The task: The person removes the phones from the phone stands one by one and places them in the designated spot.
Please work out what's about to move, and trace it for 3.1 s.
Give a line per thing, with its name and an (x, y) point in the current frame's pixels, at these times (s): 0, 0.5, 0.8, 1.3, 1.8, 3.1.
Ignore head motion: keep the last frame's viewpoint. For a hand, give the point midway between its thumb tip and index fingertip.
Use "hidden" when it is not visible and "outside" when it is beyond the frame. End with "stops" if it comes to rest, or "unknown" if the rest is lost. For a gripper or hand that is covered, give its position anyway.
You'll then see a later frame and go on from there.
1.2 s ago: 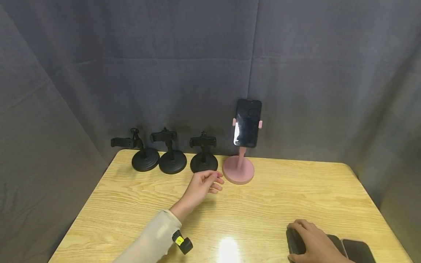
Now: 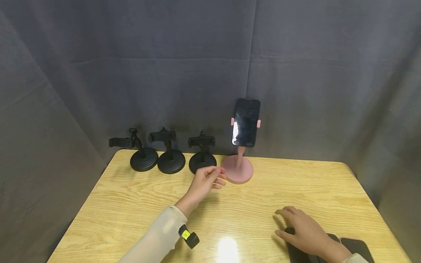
left hand: (223, 168) (226, 163) (226, 161) (228, 154) (231, 145) (232, 121)
right hand: (271, 217) (265, 201) (261, 191) (258, 176) (259, 157) (258, 125)

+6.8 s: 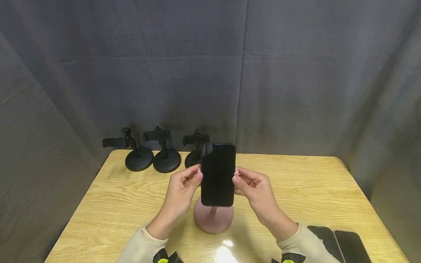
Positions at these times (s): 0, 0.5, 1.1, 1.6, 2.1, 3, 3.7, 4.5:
right hand: (230, 172) (227, 173) (227, 173) (230, 162) (226, 146) (210, 149) (211, 146) (211, 152)

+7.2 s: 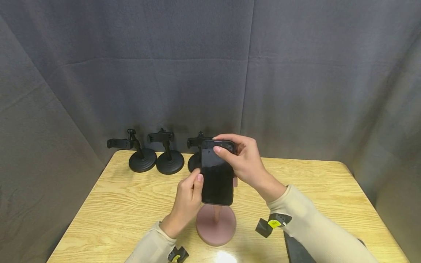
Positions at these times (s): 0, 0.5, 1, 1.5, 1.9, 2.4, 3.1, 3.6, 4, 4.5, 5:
right hand: (215, 145) (215, 146) (216, 147) (216, 148) (216, 148) (214, 148) (214, 143) (215, 140) (215, 138) (215, 136) (215, 133)

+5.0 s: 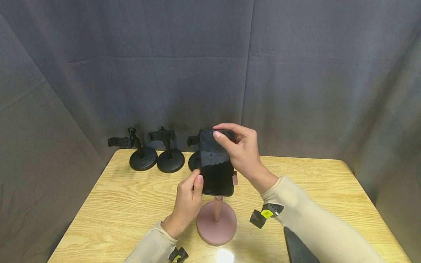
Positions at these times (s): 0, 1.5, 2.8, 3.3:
right hand: (215, 132) (216, 131) (215, 127) (215, 121)

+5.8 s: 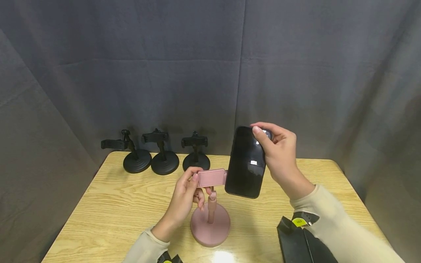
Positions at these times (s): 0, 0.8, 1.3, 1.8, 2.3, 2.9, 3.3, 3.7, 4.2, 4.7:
black smartphone: (248, 162) (253, 171) (260, 183) (263, 193) (263, 198) (264, 204) (265, 209) (266, 212) (269, 217) (270, 222)
pink phone stand: (212, 207) (212, 207) (209, 204) (208, 198) (208, 193) (211, 186) (213, 182) (218, 177) (219, 172) (221, 166)
left hand: (203, 171) (204, 171) (199, 168) (195, 162) (197, 158) (198, 152) (201, 147) (205, 142) (208, 137) (212, 131)
right hand: (250, 128) (255, 137) (261, 148) (261, 159) (262, 164) (263, 169) (263, 174) (264, 178) (266, 183) (267, 188)

